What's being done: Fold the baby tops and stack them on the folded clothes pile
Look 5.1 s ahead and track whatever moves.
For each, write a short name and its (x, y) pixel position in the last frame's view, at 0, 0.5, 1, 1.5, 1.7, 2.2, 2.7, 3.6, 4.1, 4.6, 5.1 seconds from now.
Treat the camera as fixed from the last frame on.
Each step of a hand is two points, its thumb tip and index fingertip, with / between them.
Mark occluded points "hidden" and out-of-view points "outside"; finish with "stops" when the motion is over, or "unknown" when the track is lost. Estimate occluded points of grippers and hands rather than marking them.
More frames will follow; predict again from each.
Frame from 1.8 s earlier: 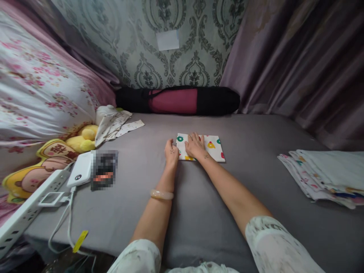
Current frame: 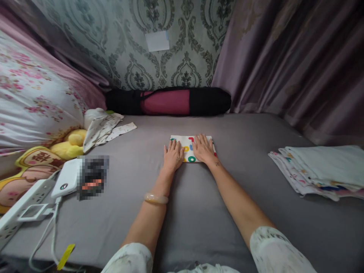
white baby top with colorful letter print: (192, 149) (192, 149) (192, 149) (193, 150) (193, 149) (201, 147) (201, 142) (196, 149) stops
left hand: (184, 150)/(180, 143) (185, 149)/(181, 142) (182, 140)/(181, 138) (182, 142)/(181, 137) (183, 139)/(183, 135) (193, 136)/(190, 131) (189, 128)/(186, 126) (181, 160)/(185, 160) (192, 147)/(188, 139) (192, 145)/(189, 142) (193, 144)/(192, 137)
right hand: (193, 144)/(195, 137) (200, 143)/(204, 137) (201, 143)/(205, 138) (202, 144)/(204, 139) (203, 142)/(204, 135) (215, 139)/(210, 126) (219, 130)/(215, 126) (210, 155)/(207, 157) (194, 147)/(192, 138) (194, 146)/(191, 139) (196, 145)/(194, 138)

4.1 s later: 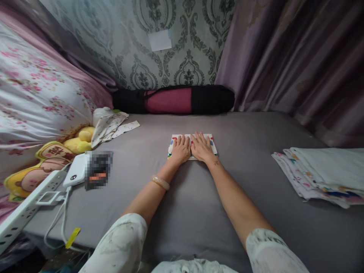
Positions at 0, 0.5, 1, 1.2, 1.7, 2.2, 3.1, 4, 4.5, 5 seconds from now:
left hand: (191, 145)/(188, 137) (191, 143)/(189, 140) (193, 142)/(192, 135) (192, 140)/(188, 134) (186, 141)/(180, 136) (181, 145)/(177, 139) (165, 139)/(166, 136) (161, 139)/(163, 135) (185, 143)/(184, 136) (185, 143)/(182, 138)
right hand: (193, 144)/(191, 136) (193, 144)/(191, 137) (195, 143)/(195, 136) (198, 140)/(199, 134) (201, 140)/(205, 134) (199, 140)/(204, 134) (184, 142)/(186, 136) (168, 145)/(170, 138) (189, 144)/(189, 136) (194, 142)/(196, 135)

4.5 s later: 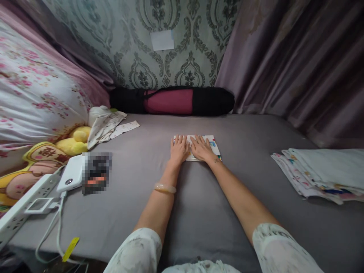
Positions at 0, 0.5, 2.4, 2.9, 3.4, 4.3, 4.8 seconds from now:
white baby top with colorful letter print: (196, 148) (196, 148) (195, 149) (196, 150) (225, 147) outside outside
left hand: (188, 144)/(187, 137) (188, 144)/(184, 139) (176, 149)/(173, 148) (179, 143)/(174, 145) (207, 134)/(206, 133) (338, 157)/(329, 157) (329, 162)/(322, 161)
right hand: (192, 145)/(191, 137) (197, 143)/(198, 136) (211, 150)/(213, 147) (212, 147)/(212, 145) (243, 148)/(241, 149) outside outside

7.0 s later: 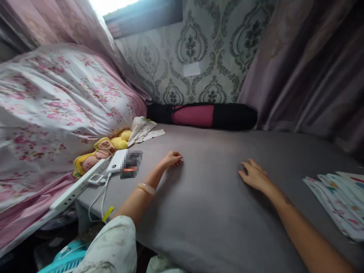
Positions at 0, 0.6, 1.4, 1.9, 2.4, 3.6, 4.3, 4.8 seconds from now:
white buttoned baby top with tiny print: (143, 132) (143, 132) (144, 129) (151, 131) (164, 134) (226, 157) (224, 167) (222, 165)
left hand: (184, 158)/(182, 160) (140, 145)/(140, 143) (135, 135)/(132, 135) (145, 121)/(144, 120) (169, 117)/(166, 113) (216, 139)/(217, 137) (228, 150)/(224, 156) (208, 138)/(212, 148)
right hand: (240, 171)/(241, 164) (202, 165)/(204, 159) (202, 165)/(204, 160) (202, 165)/(203, 160) (202, 166)/(203, 161) (250, 150)/(246, 153) (229, 153)/(228, 148) (233, 149)/(232, 152)

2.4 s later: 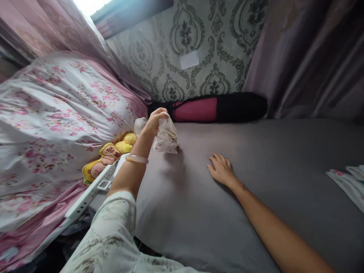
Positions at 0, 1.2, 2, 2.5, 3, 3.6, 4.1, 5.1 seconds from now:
white buttoned baby top with tiny print: (166, 135) (235, 156) (233, 167) (232, 165) (235, 163) (237, 163) (234, 164) (227, 133)
left hand: (168, 117)/(165, 113) (221, 137)/(222, 134) (237, 149)/(233, 155) (213, 136)/(218, 146) (216, 147)/(221, 148) (215, 151)/(217, 150) (207, 147)/(205, 145) (196, 112)/(194, 113)
right hand: (209, 165)/(210, 159) (264, 147)/(259, 151) (238, 151)/(236, 146) (242, 148)/(241, 151) (255, 146)/(255, 146) (260, 147)/(261, 147) (265, 145)/(264, 144) (282, 112)/(278, 113)

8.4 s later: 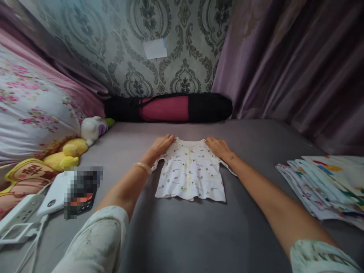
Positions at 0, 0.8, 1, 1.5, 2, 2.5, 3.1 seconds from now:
left hand: (175, 140)/(173, 141) (191, 151)/(187, 144) (190, 151)/(186, 144) (191, 150)/(187, 142) (213, 152)/(216, 150) (216, 152)/(217, 146) (217, 152)/(217, 146)
right hand: (206, 143)/(207, 143) (194, 149)/(199, 141) (194, 149)/(198, 141) (243, 158)/(244, 156) (237, 167)/(240, 169) (242, 157)/(240, 155) (253, 157)/(249, 150)

